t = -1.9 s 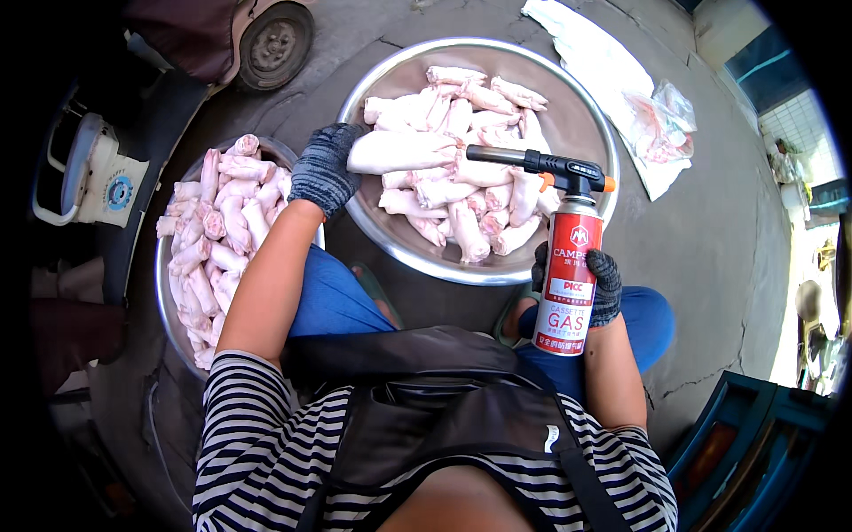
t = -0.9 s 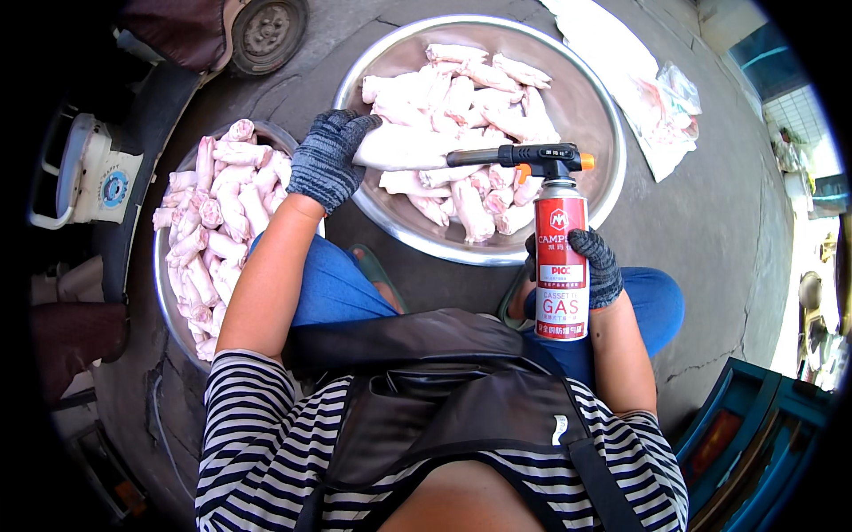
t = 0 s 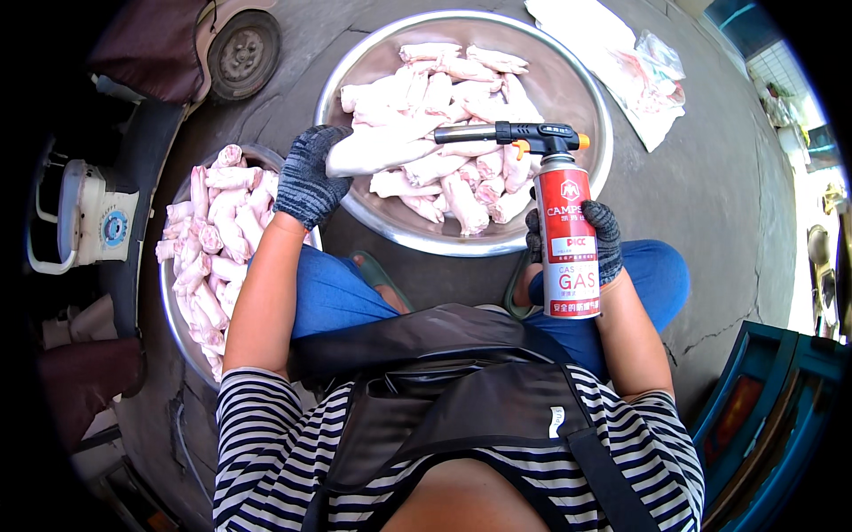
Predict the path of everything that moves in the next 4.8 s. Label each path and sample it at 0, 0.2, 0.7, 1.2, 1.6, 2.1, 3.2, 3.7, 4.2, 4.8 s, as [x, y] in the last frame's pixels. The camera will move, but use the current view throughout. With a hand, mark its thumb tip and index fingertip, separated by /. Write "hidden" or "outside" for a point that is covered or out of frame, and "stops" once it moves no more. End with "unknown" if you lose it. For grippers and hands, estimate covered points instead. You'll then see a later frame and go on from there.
right hand: [592, 204]/[541, 196] [592, 206]/[540, 196] [583, 207]/[534, 199] [581, 207]/[533, 200] [578, 207]/[533, 198] [575, 210]/[529, 200] [570, 210]/[528, 203] [569, 210]/[528, 203] [567, 209]/[527, 199] [574, 212]/[534, 196]

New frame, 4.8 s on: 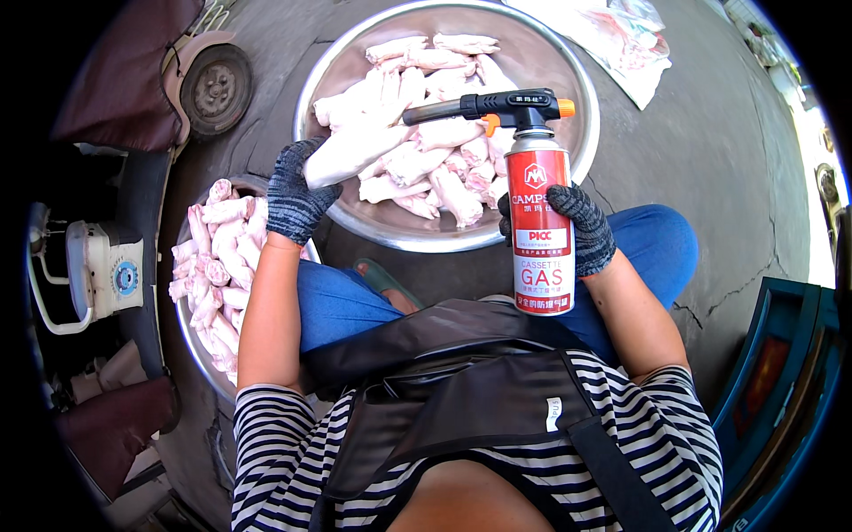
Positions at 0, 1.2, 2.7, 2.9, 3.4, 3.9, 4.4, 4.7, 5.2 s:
red gas canister with torch head: [539, 210] [590, 178] [520, 153] [529, 153] [526, 165] [530, 192] [533, 201] [528, 197] [521, 198]
pale pig trotter: [355, 152] hidden [442, 88] stops
pale pig trotter: hidden hidden [289, 263] [289, 263] [283, 243] [305, 139] [336, 148] stops
left hand: [337, 186]/[318, 147] [364, 98]/[352, 78] [317, 292]/[308, 275] [290, 278]/[275, 256] [288, 267]/[275, 256] [294, 170]/[280, 142] [313, 176]/[298, 146] unknown
right hand: [555, 191]/[515, 179] [612, 149]/[569, 149] [533, 116]/[498, 126] [539, 119]/[505, 128] [539, 127]/[505, 134] [551, 166]/[496, 155] [551, 179]/[502, 177] [544, 174]/[500, 175] [534, 174]/[493, 177]

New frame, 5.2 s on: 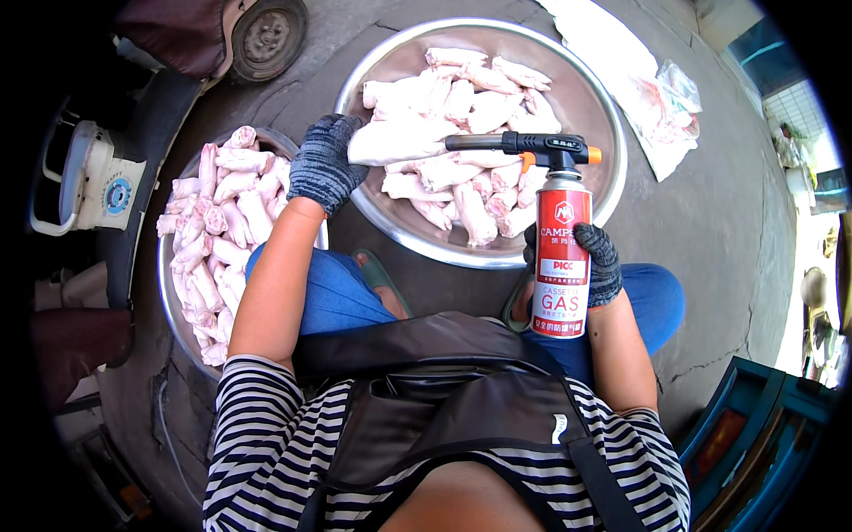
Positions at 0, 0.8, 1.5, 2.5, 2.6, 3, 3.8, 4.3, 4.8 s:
right hand: [584, 228]/[540, 217] [594, 218]/[547, 210] [592, 208]/[543, 204] stops

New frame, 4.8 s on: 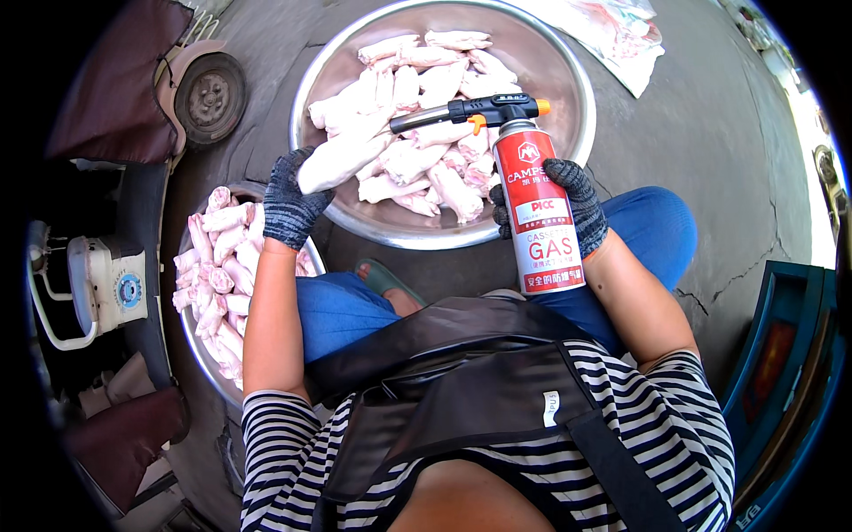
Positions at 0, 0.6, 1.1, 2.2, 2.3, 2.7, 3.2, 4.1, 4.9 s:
red gas canister with torch head: [535, 192] hidden hidden [541, 188] [545, 178] [583, 169] [565, 156] [528, 154] [542, 176]
pale pig trotter: [345, 157] [341, 158] [343, 156] [354, 139] [376, 115] hidden hidden hidden hidden
left hand: [326, 190]/[309, 152] [330, 196]/[309, 154] [333, 198]/[311, 156] [337, 171]/[313, 136] [341, 150]/[318, 117] [214, 189]/[201, 178] [286, 336]/[277, 333] [189, 251]/[199, 248] [291, 301]/[267, 289]

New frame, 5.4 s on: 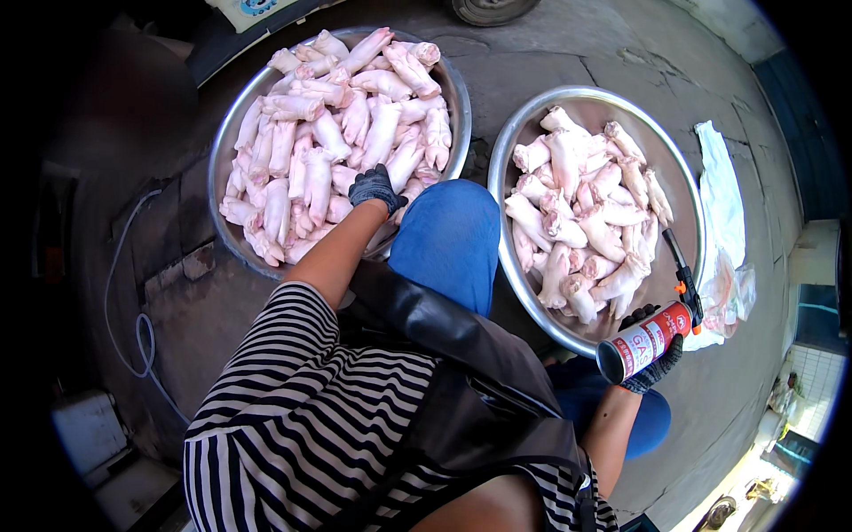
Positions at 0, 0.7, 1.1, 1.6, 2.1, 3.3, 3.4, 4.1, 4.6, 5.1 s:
red gas canister with torch head: [652, 336] [658, 356] [655, 366] [643, 353] [646, 343] [657, 341] stops
pale pig trotter: [403, 162] [477, 77] [575, 138] [565, 169] [572, 177] [572, 184] stops
left hand: [403, 199]/[380, 174] [476, 81]/[501, 103] [547, 146]/[561, 109] [534, 148]/[550, 129] [541, 157]/[565, 136] [544, 170]/[573, 149] stops
right hand: [683, 341]/[661, 307] [690, 364]/[674, 326] [682, 372]/[662, 333] [668, 355]/[642, 323] [670, 342]/[645, 312] [684, 335]/[648, 310] stops

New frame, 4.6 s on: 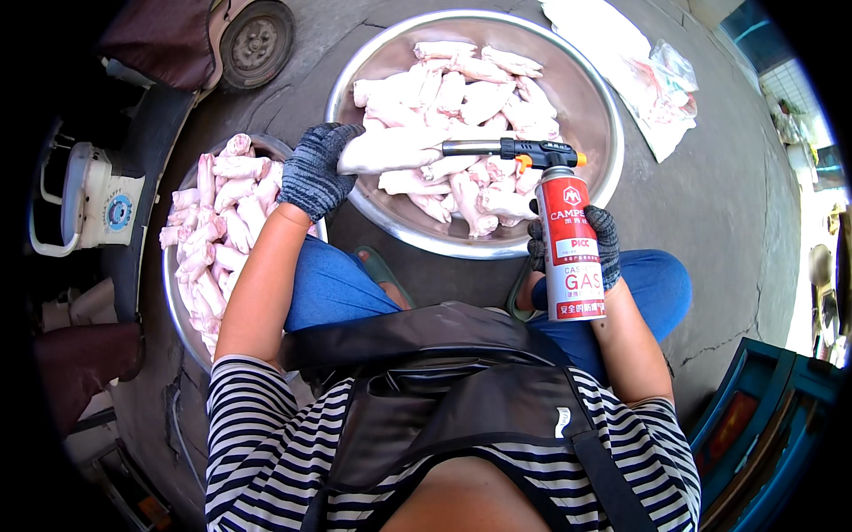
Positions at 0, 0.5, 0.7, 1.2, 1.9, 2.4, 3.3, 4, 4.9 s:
pale pig trotter: [391, 150] [391, 150] [391, 150] [391, 150] [390, 148] [390, 148] [391, 148] hidden [419, 148]

